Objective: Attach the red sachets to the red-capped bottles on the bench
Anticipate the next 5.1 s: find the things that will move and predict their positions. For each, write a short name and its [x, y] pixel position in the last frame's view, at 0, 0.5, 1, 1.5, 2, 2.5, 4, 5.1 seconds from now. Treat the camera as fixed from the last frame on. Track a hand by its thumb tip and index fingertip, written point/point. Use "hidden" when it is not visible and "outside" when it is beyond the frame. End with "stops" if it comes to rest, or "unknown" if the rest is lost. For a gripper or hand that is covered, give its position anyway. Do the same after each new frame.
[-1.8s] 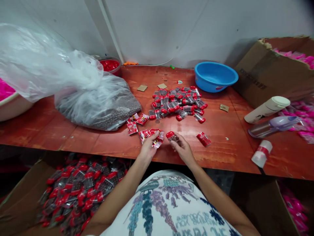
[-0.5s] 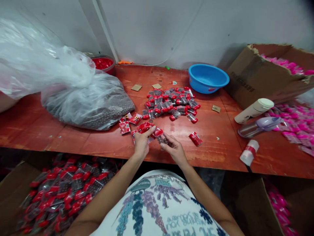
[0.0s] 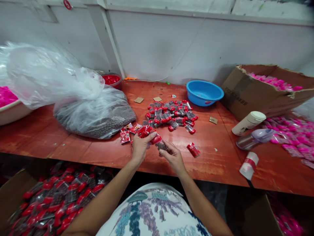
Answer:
stack of red sachets: [145, 132] [150, 132] [151, 123] [142, 126] [141, 127] [142, 129] [149, 136] [155, 146]
red-capped bottle: [160, 143] [164, 141] [163, 135] [158, 136] [156, 137] [157, 138] [159, 141] [163, 148]
left hand: [156, 132]/[151, 130] [161, 136]/[157, 132] [163, 131]/[159, 125] [155, 128]/[151, 125] [153, 128]/[150, 124] [153, 131]/[150, 128] [158, 143]/[155, 137] [164, 151]/[161, 148]
right hand: [161, 151]/[162, 139] [165, 147]/[164, 137] [164, 145]/[164, 133] [158, 144]/[159, 133] [159, 146]/[159, 135] [160, 146]/[160, 136] [160, 149]/[162, 138] [163, 155]/[162, 149]

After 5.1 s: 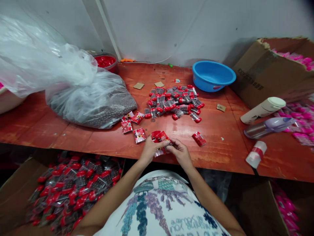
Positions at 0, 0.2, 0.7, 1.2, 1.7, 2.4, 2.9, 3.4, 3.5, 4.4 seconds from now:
stack of red sachets: [158, 138] [158, 142] [156, 134] [148, 136] [150, 137] [153, 138] [152, 133] [154, 132] [154, 132] [152, 134]
red-capped bottle: [167, 140] [176, 137] [193, 138] stops
left hand: [169, 143]/[165, 139] [164, 141]/[163, 135] [163, 136]/[159, 130] [152, 132]/[149, 130] [152, 131]/[151, 131] [156, 131]/[154, 130] [159, 131]/[155, 130] [165, 139]/[161, 135] stops
right hand: [167, 147]/[166, 140] [181, 142]/[180, 137] [165, 140]/[163, 131] [175, 115]/[174, 112] [169, 144]/[171, 134] [169, 146]/[170, 135] [167, 148]/[169, 137] [166, 149]/[169, 138] [165, 149]/[168, 138] [165, 149]/[169, 141]

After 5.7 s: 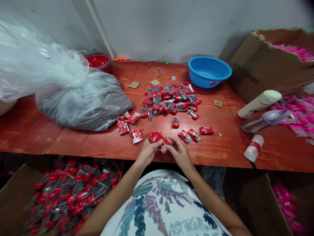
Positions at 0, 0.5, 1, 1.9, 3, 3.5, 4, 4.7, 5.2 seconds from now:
stack of red sachets: [158, 140] [148, 136] [145, 138] [148, 139] [148, 134] [147, 136] [146, 136] [147, 136] [151, 135]
red-capped bottle: [176, 123] [176, 124] [163, 135] [165, 140] [166, 141] stops
left hand: [163, 140]/[160, 132] [154, 134]/[150, 131] [149, 134]/[147, 132] [154, 134]/[152, 133] [161, 140]/[154, 127] [162, 142]/[153, 128] [159, 139]/[154, 128] [163, 142]/[156, 129] [163, 141]/[157, 127]
right hand: [170, 145]/[170, 138] [178, 123]/[173, 119] [166, 137]/[163, 133] [167, 143]/[166, 138] [167, 145]/[165, 138] [169, 146]/[166, 139] [170, 146]/[167, 140] [169, 146]/[166, 141] [170, 143]/[166, 139]

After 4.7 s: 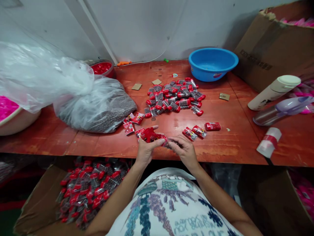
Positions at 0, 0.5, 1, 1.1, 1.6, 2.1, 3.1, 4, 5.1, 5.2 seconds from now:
stack of red sachets: [148, 135] [152, 134] [154, 133] [154, 133] [150, 136] [155, 140] [140, 134] [150, 136] [148, 133] [147, 133]
red-capped bottle: [166, 142] [167, 140] [167, 139] [168, 140] [165, 140] [189, 128] hidden [202, 127] stops
red-capped bottle: hidden hidden hidden hidden hidden hidden [163, 108] [163, 137] [165, 139] [165, 139]
left hand: [164, 140]/[156, 127] [164, 139]/[158, 126] [167, 140]/[162, 129] [165, 139]/[160, 128] [160, 139]/[157, 135] [161, 141]/[159, 133] [144, 132]/[141, 129] [153, 131]/[152, 129] [160, 136]/[154, 128] [159, 137]/[154, 127]
right hand: [170, 144]/[167, 139] [172, 141]/[168, 137] [170, 139]/[169, 137] [171, 139]/[169, 136] [165, 145]/[165, 133] [191, 134]/[192, 130] [163, 110]/[165, 107] [164, 143]/[165, 133] [165, 144]/[163, 136] [166, 144]/[163, 136]

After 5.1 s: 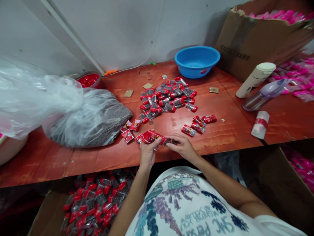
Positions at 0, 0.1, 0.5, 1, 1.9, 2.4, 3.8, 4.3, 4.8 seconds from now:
stack of red sachets: [149, 138] [148, 138] [150, 137] [153, 138] [156, 140] [158, 142] [144, 139] [150, 138] [149, 137]
red-capped bottle: [167, 140] [167, 140] [171, 140] [172, 139] [169, 139] [185, 128] [200, 122] stops
red-capped bottle: hidden hidden hidden hidden hidden hidden [164, 128] [165, 134] [164, 138]
left hand: [161, 139]/[154, 132] [161, 139]/[153, 131] [161, 139]/[154, 132] [166, 143]/[158, 132] [168, 143]/[164, 139] [162, 139]/[160, 134] [147, 133]/[145, 133] [151, 132]/[149, 133] [153, 133]/[150, 133]
right hand: [167, 144]/[164, 138] [168, 144]/[164, 138] [168, 145]/[169, 135] [168, 145]/[171, 135] [170, 145]/[168, 136] [191, 132]/[189, 126] [165, 132]/[164, 124] [165, 138]/[163, 129] [164, 143]/[162, 134]

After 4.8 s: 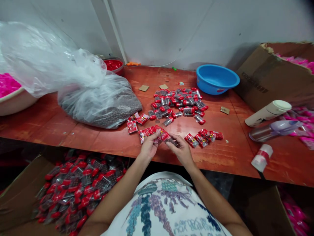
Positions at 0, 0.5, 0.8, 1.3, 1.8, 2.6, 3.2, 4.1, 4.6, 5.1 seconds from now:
stack of red sachets: [156, 134] [154, 132] [154, 133] [158, 131] [160, 133] [161, 134] [162, 137] [157, 137] [149, 137] [154, 138]
red-capped bottle: [170, 139] [172, 140] [171, 142] [174, 140] [175, 140] [173, 140] [174, 141] [194, 129] stops
red-capped bottle: [169, 121] [169, 121] [169, 121] [169, 121] [169, 121] [169, 121] [169, 121] [169, 121] [168, 122] [171, 140]
left hand: [161, 131]/[157, 130] [168, 138]/[163, 134] [167, 136]/[162, 135] [168, 138]/[164, 133] [171, 140]/[167, 135] [171, 141]/[168, 137] [173, 142]/[169, 139] [163, 137]/[160, 135] [154, 134]/[152, 133] [158, 133]/[156, 132]
right hand: [169, 143]/[168, 134] [170, 145]/[170, 137] [169, 145]/[169, 138] [172, 143]/[173, 138] [171, 144]/[173, 138] [173, 145]/[172, 135] [174, 146]/[174, 141] [166, 140]/[163, 131] [163, 126]/[167, 124] [171, 146]/[173, 132]

